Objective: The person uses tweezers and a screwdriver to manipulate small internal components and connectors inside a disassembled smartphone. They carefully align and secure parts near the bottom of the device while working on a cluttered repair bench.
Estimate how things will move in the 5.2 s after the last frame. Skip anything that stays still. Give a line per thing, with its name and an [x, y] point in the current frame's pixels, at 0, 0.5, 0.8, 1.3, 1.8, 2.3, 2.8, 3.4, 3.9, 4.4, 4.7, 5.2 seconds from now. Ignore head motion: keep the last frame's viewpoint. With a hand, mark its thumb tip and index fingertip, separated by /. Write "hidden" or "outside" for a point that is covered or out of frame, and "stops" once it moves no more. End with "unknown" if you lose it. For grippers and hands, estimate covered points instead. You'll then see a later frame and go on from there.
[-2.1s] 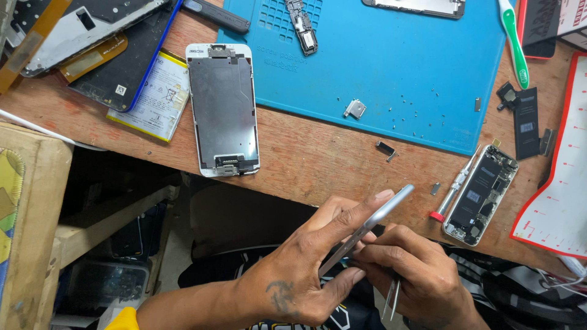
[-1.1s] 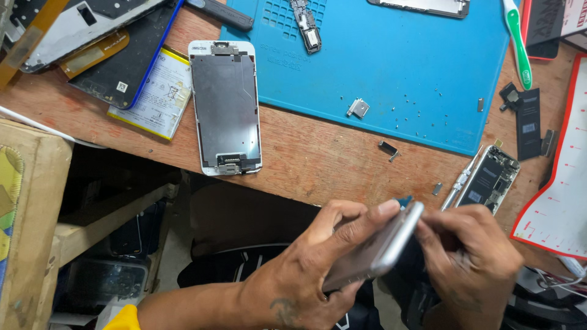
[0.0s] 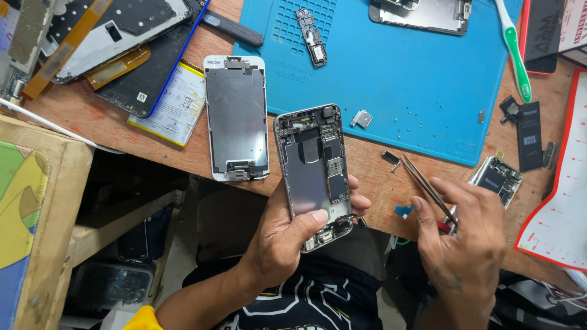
opened silver phone housing without battery: [314, 177] [316, 178] [312, 176] [307, 172] [315, 159] [314, 156] [311, 179] [303, 218] [307, 226] [311, 228] stops
metal tweezers: [431, 191] [428, 190] [428, 190] [425, 192] [439, 262] [455, 223] [452, 251] [401, 209] [391, 204] stops
left hand: [319, 214]/[336, 171] [320, 213]/[340, 179] [321, 205]/[340, 179] [289, 212]/[326, 162] [289, 180]/[341, 157] [289, 175]/[338, 156] [340, 245]/[322, 156] [341, 260]/[310, 160] [344, 259]/[321, 170] [346, 263]/[324, 178] [347, 260]/[325, 179] [348, 262]/[326, 173]
right hand: [419, 204]/[439, 188] [351, 238]/[360, 208] [354, 239]/[368, 207] [416, 193]/[430, 179] [427, 269]/[427, 241] [434, 224]/[442, 205] [465, 275]/[439, 245] [379, 214]/[394, 203] [368, 210]/[382, 199] [364, 211]/[381, 201] [361, 210]/[380, 201] [360, 208]/[378, 201]

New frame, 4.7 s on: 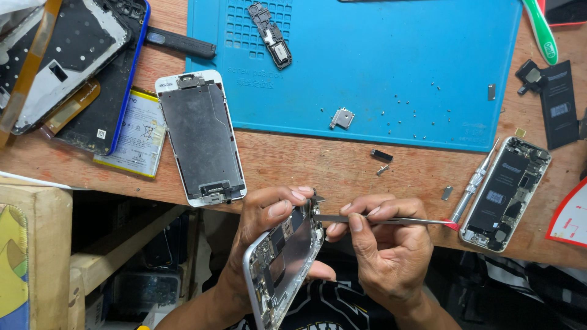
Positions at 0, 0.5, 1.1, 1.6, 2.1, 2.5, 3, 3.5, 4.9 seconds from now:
opened silver phone housing without battery: [283, 261] [283, 261] [284, 261] [287, 263] [289, 263] [268, 245] [261, 242] [262, 242] [263, 250]
left hand: [332, 286]/[287, 206] [333, 288]/[285, 200] [333, 285]/[284, 199] [335, 285]/[288, 201] [337, 281]/[291, 200] [309, 241]/[246, 177] [309, 224]/[234, 176] [314, 225]/[256, 176] [309, 230]/[284, 191]

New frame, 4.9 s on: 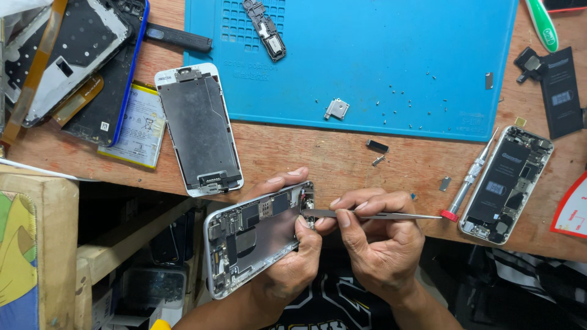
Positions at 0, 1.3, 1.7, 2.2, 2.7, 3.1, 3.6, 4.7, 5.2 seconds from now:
metal tweezers: [371, 215] [378, 210] [373, 207] [372, 206] [372, 206] [372, 207] [374, 205] stops
left hand: [304, 218]/[277, 178] [310, 220]/[284, 184] [309, 219]/[282, 183] [309, 222]/[288, 184] [310, 219]/[291, 186] [306, 212]/[285, 184] [309, 215]/[292, 187] stops
right hand: [344, 216]/[363, 206] [353, 211]/[370, 200] [344, 209]/[362, 198] [342, 207]/[362, 196] [340, 205]/[361, 196] [339, 205]/[359, 196] [343, 203]/[363, 194] stops

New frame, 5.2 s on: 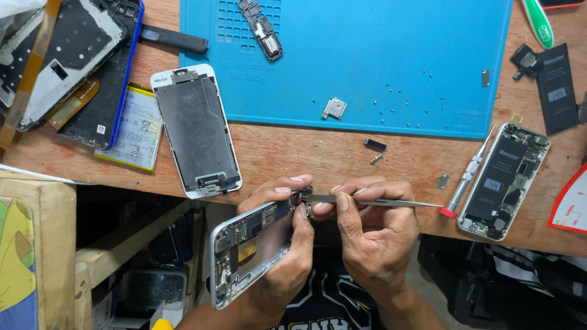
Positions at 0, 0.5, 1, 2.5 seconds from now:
left hand: [304, 211]/[282, 189] [306, 211]/[286, 192] [305, 210]/[287, 192] [301, 230]/[282, 192]

